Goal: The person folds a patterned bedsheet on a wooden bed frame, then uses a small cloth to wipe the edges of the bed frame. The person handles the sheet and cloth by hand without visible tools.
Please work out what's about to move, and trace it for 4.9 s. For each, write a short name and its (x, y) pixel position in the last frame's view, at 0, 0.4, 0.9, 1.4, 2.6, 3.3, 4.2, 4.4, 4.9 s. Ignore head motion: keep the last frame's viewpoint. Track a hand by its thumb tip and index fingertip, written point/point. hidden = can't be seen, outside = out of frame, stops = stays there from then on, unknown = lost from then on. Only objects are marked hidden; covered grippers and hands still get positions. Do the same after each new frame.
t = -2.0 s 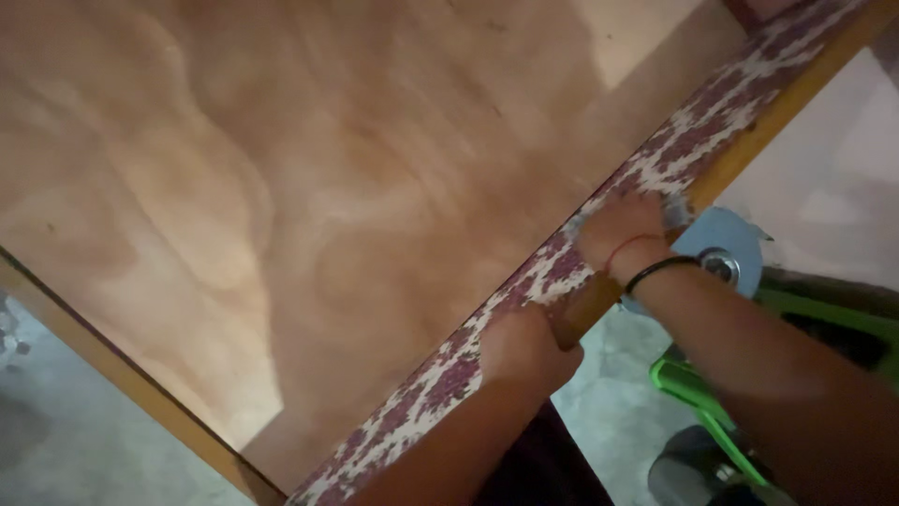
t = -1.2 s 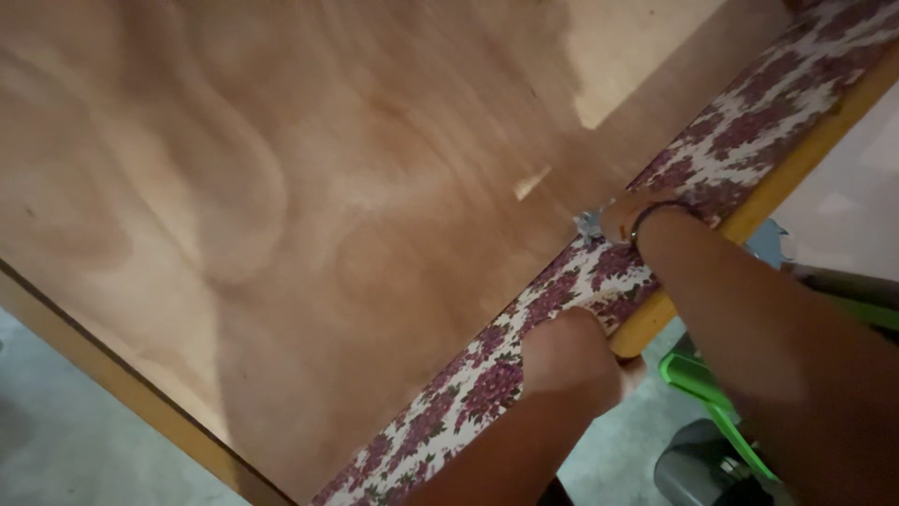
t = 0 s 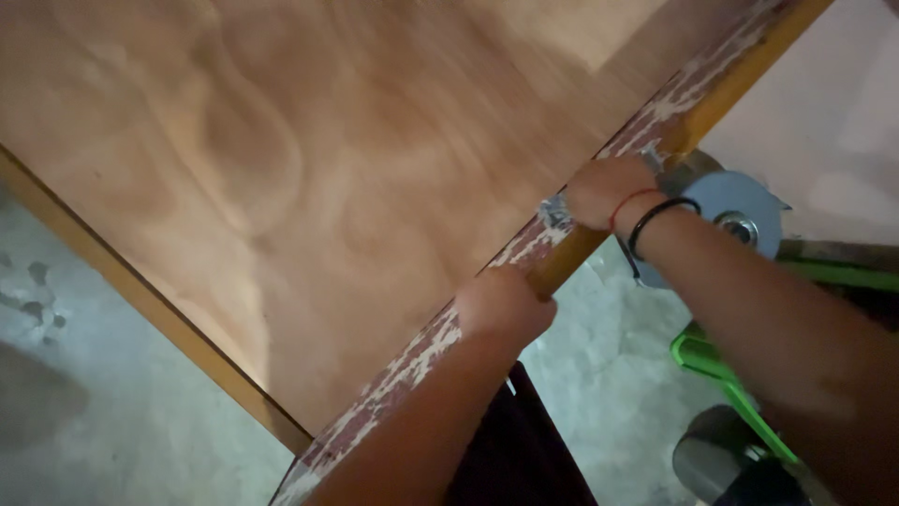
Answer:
small blue patterned cloth: (565, 209) (529, 254) (527, 274) (555, 261) (532, 270) (439, 317) (385, 417) (411, 391) (418, 401)
left hand: (546, 303)/(530, 289) (516, 316)/(501, 306) (514, 336)/(502, 328) (486, 393)/(467, 348) (374, 357)/(390, 353) (325, 321)/(349, 321) (305, 322)/(327, 330) (301, 334)/(322, 344) (307, 361)/(326, 375)
right hand: (585, 197)/(591, 197) (503, 272)/(511, 276) (498, 289)/(508, 298) (531, 264)/(537, 269) (493, 278)/(507, 272) (435, 317)/(445, 309) (368, 438)/(379, 426) (412, 406)/(423, 395) (406, 431)/(419, 417)

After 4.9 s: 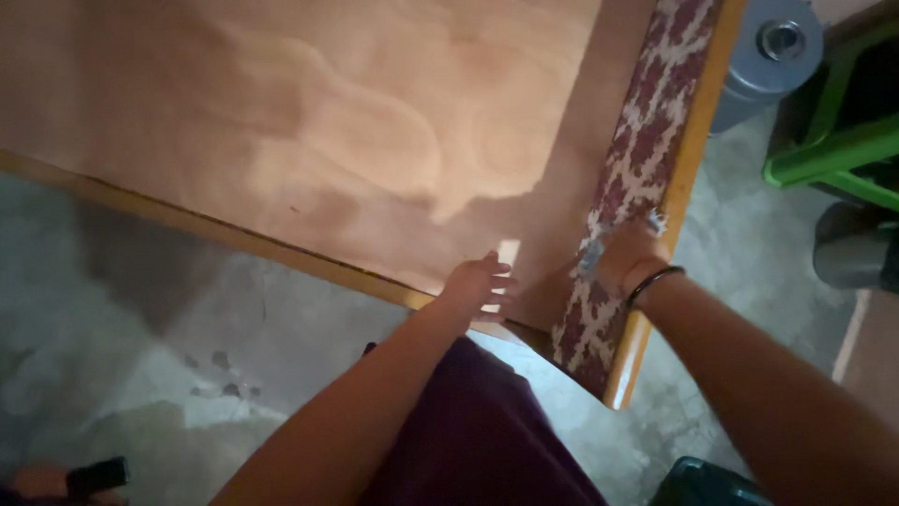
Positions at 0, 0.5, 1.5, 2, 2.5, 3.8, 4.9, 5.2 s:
small blue patterned cloth: (601, 250) (562, 309) (548, 310) (532, 340) (570, 366) (343, 306) outside outside
left hand: (496, 255)/(511, 270) (483, 281)/(500, 294) (462, 292)/(467, 305) (464, 296)/(470, 307) (479, 304)/(490, 318) (321, 251)/(358, 225) outside outside
right hand: (606, 276)/(607, 266) (567, 323)/(571, 314) (541, 334)/(546, 307) (541, 358)/(533, 348) (562, 374)/(567, 366) (360, 360)/(330, 290) outside outside

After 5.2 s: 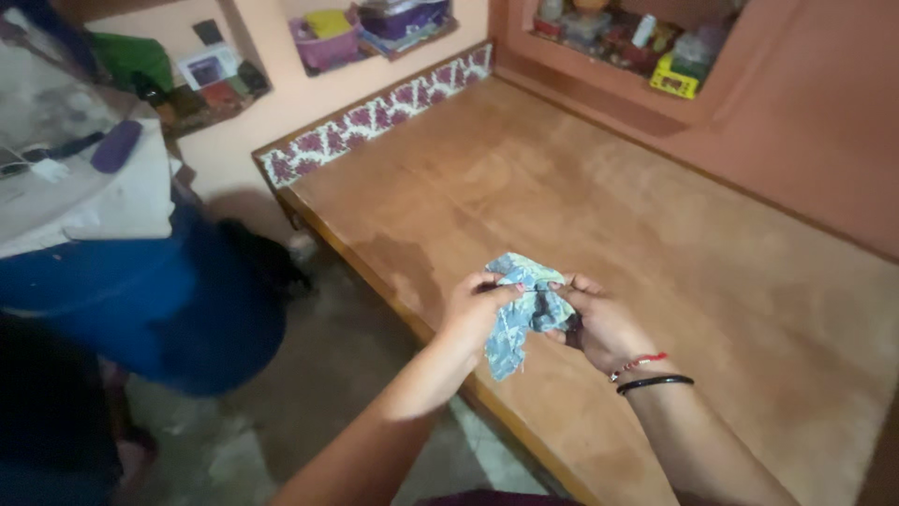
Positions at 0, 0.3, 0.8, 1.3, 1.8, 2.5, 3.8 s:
small blue patterned cloth: (523, 306) (511, 247) (466, 214) (369, 178) (313, 179) (304, 99) (263, 53)
left hand: (519, 287)/(512, 281) (504, 233)/(506, 227) (453, 200)/(458, 193) (354, 162)/(362, 160) (294, 156)/(305, 159) (289, 90)/(293, 84) (249, 36)/(255, 41)
right hand: (557, 285)/(549, 287) (544, 229)/(526, 232) (488, 190)/(474, 194) (395, 152)/(384, 161) (337, 157)/(326, 163) (319, 82)/(309, 82) (266, 53)/(268, 50)

